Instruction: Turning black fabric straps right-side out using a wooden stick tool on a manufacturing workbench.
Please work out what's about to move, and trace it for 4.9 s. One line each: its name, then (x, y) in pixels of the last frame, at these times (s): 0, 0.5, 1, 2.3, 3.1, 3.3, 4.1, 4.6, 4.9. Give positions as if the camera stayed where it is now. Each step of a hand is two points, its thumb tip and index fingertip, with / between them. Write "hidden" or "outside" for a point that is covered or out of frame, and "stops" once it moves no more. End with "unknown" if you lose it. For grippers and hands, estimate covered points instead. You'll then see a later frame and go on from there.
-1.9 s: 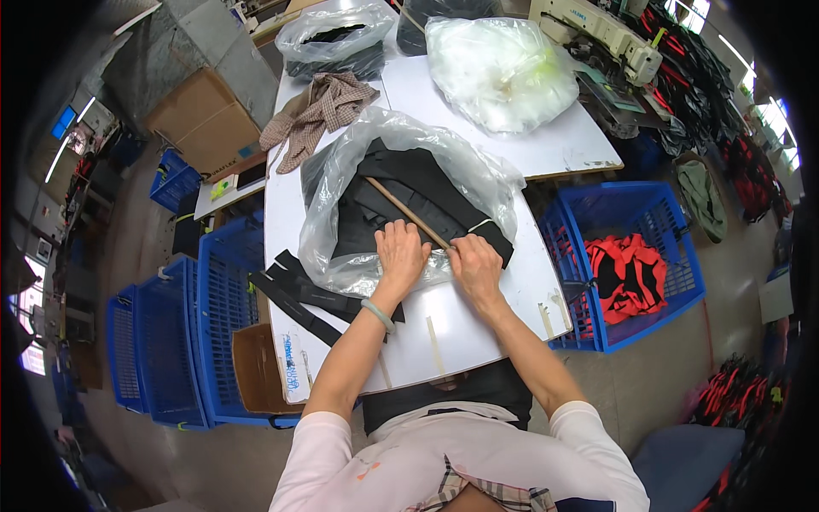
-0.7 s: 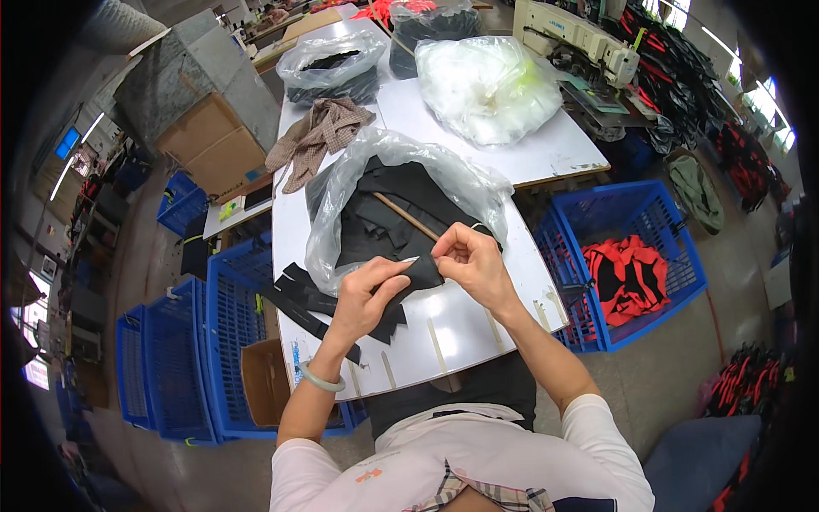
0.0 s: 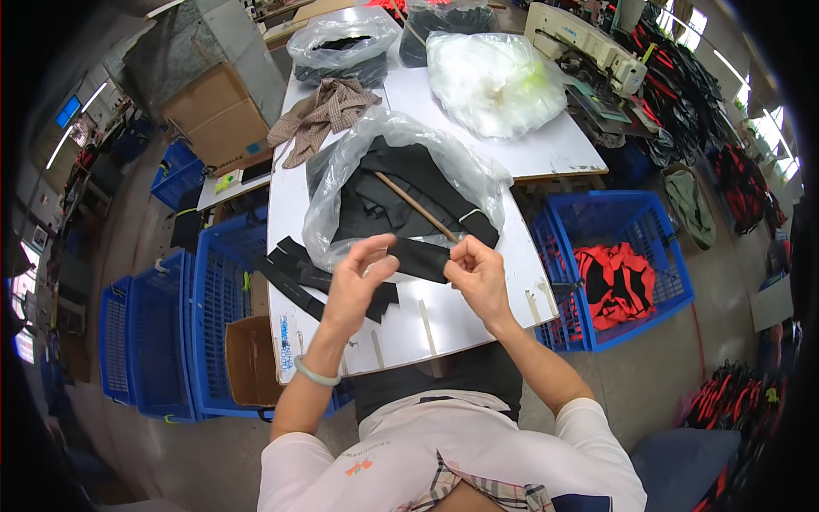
left hand: (389, 254)/(399, 248) (433, 292)/(424, 266) (424, 281)/(420, 283) (410, 251)/(419, 252) (413, 255)/(413, 269) (410, 254)/(410, 265) (414, 254)/(411, 264) (417, 267)/(422, 259) (423, 266)/(431, 255)
right hand: (446, 266)/(451, 267) (442, 275)/(442, 263) (435, 274)/(438, 269) (437, 261)/(441, 242) (449, 273)/(445, 254) (432, 264)/(431, 247) (442, 255)/(436, 244) (438, 259)/(438, 251) (433, 268)/(437, 259)

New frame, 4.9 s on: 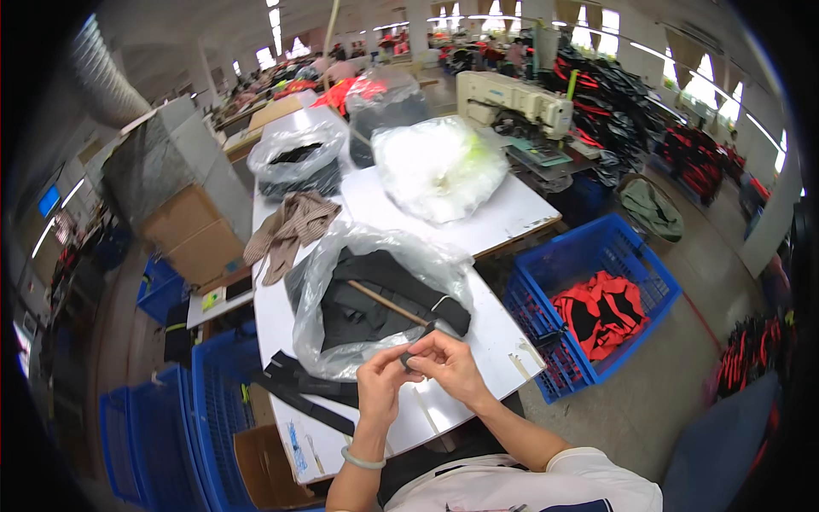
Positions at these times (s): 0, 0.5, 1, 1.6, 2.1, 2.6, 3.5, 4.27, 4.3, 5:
short black fabric sleeve: (409, 358) (400, 347) (395, 352) (402, 362) (412, 346) (417, 358) (395, 394) (392, 382) stops
left hand: (402, 362)/(406, 351) (390, 358)/(396, 349) (390, 357)/(390, 349) (401, 365)/(402, 362) (392, 362)/(393, 354) (402, 378)/(408, 357) (370, 358)/(385, 352) (371, 356)/(388, 360) (361, 356)/(380, 360) (373, 359)/(372, 359)
right hand: (410, 363)/(412, 353) (402, 359)/(414, 348) (406, 359)/(410, 350) (416, 368)/(418, 357) (452, 344)/(448, 333) (443, 352)/(441, 344) (411, 400)/(405, 405) (399, 389)/(406, 401) (398, 389)/(405, 405) (399, 386)/(401, 398)

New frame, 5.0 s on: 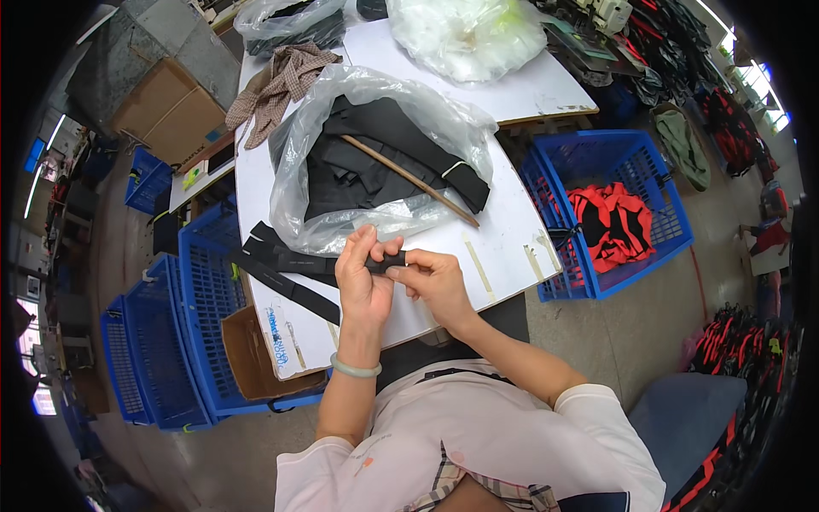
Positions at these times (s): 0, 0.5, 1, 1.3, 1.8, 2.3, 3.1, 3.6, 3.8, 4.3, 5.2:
wooden stick: (412, 178) (412, 178) (412, 178) (412, 178) (412, 178) (412, 178) (412, 178) (412, 178) (412, 178) (412, 178) (386, 218)
short black fabric sleeve: (385, 261) (387, 265) (377, 268) (369, 267) (375, 265) (365, 267) (365, 269) (357, 255) (347, 250) (346, 253) (287, 218)
left hand: (371, 229)/(370, 229) (377, 232)/(374, 232) (370, 229)/(379, 247) (345, 222)/(354, 252) (361, 226)/(362, 252) (365, 228)/(361, 255) (360, 225)/(366, 233) (378, 243)/(377, 251) (370, 235)/(369, 246) (348, 219)/(350, 242) (270, 192)/(289, 198)
right hand: (399, 266)/(400, 281) (392, 272)/(396, 282) (396, 282)/(398, 281) (388, 290)/(392, 274) (389, 270)/(398, 261) (390, 294)/(380, 275) (389, 291)/(374, 264) (400, 297)/(380, 279) (385, 289)/(370, 277) (388, 292)/(359, 267) (462, 268)/(462, 259)

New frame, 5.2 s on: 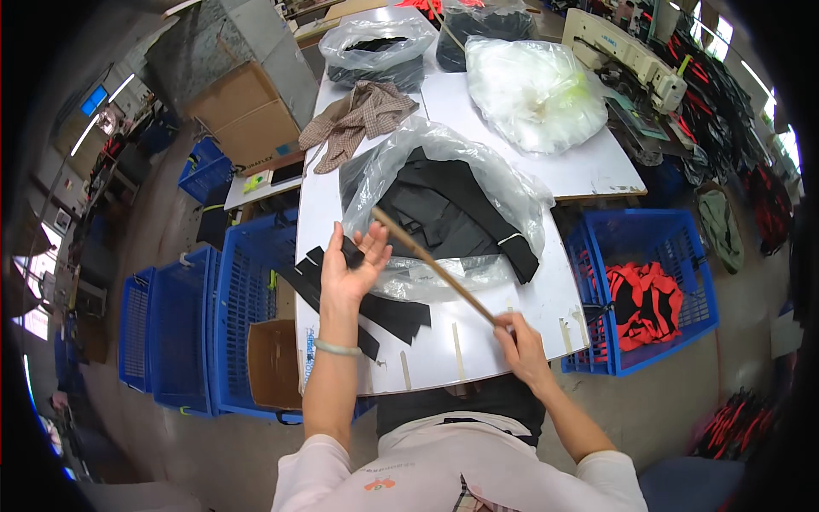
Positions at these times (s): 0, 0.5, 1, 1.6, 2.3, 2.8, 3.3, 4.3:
wooden stick: (442, 273) (436, 313) (435, 296) (408, 273) (408, 273) (452, 232) (460, 238) (460, 238)
short black fabric sleeve: (351, 252) (351, 252) (334, 236) (343, 243) (369, 237) (379, 257) (448, 306) (423, 305)
left hand: (339, 224)/(356, 235) (334, 217)/(349, 241) (360, 216)/(366, 249) (335, 232)/(378, 246) (354, 225)/(373, 233) (381, 257)/(375, 262) (442, 294)/(472, 308) (433, 310)/(441, 299)
right hand: (501, 331)/(502, 322) (501, 365)/(499, 352) (496, 348)/(491, 335) (470, 344)/(463, 333) (468, 345)/(461, 342) (490, 277)/(494, 269) (448, 265)/(447, 266) (451, 197)/(451, 186)

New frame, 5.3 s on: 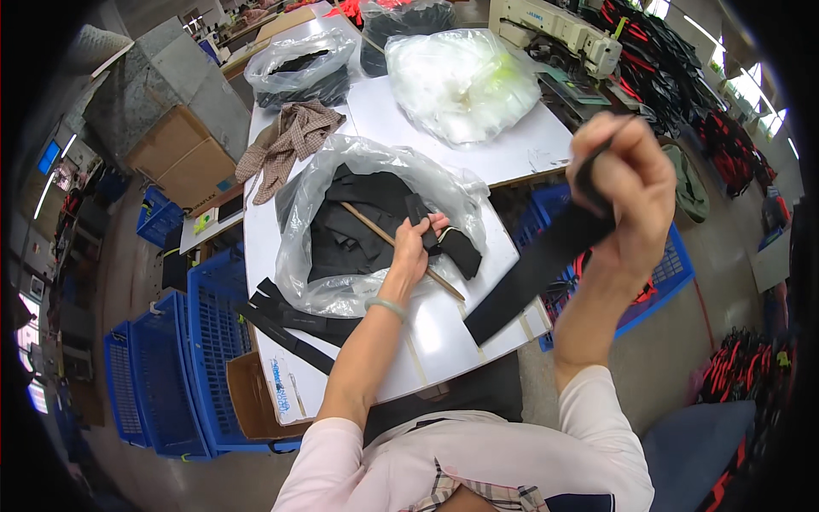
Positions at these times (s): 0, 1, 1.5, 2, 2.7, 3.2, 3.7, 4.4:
short black fabric sleeve: (421, 223) (377, 319) (368, 323) (368, 320) (330, 317) (354, 362) (367, 355) (371, 367)
long black fabric strap: (544, 260) (473, 339) (422, 357) (406, 351) (372, 358) (357, 368) (365, 344) (385, 367)
left hand: (428, 220)/(433, 217) (386, 293)/(396, 299) (381, 296)/(391, 297) (384, 300)/(382, 293) (369, 296)/(372, 286) (391, 321)/(406, 324) (410, 346)/(423, 336) (417, 353)/(386, 350)
right hand: (593, 166)/(580, 144) (446, 329)/(448, 323) (415, 341)/(420, 340) (398, 365)/(393, 333) (399, 367)/(385, 332) (399, 322)/(394, 303) (392, 325)/(401, 328) (395, 384)/(396, 346)

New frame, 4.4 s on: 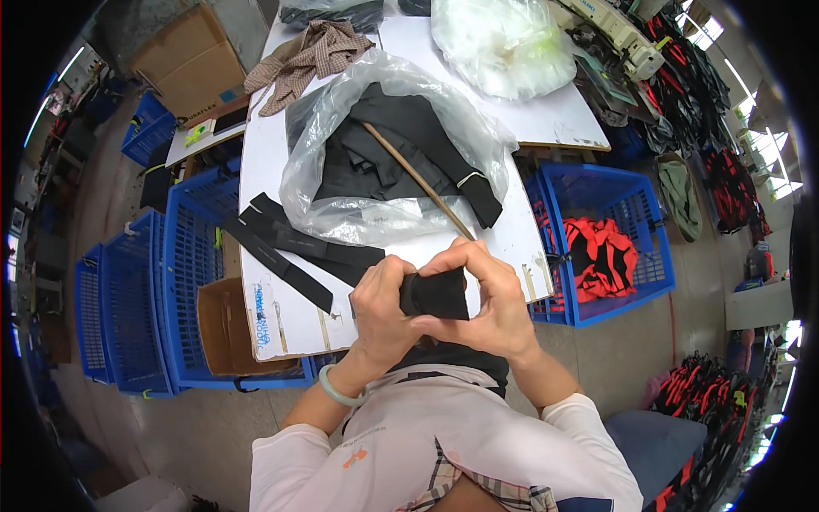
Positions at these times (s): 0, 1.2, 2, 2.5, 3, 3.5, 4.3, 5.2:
short black fabric sleeve: (412, 297) (428, 327) (371, 270) (279, 261) (287, 248) stops
long black fabric strap: (438, 297) (434, 292) (373, 267) (286, 265) (293, 253) stops
short black fabric sleeve: hidden hidden hidden hidden (396, 193) (399, 211) (406, 273) (408, 321)
left hand: (439, 292)/(408, 284) (456, 299)/(470, 320) (391, 277)/(403, 283) (297, 262)/(267, 254) (316, 244)/(283, 236) (396, 237)/(389, 204) (424, 295)/(417, 263) (415, 287)/(432, 321)
right hand: (421, 323)/(433, 278) (452, 209)/(466, 226) (370, 236)/(375, 233) (421, 194)/(422, 195) (415, 200)/(401, 189) (404, 197)/(403, 197) (434, 301)/(429, 248) (468, 299)/(456, 297)

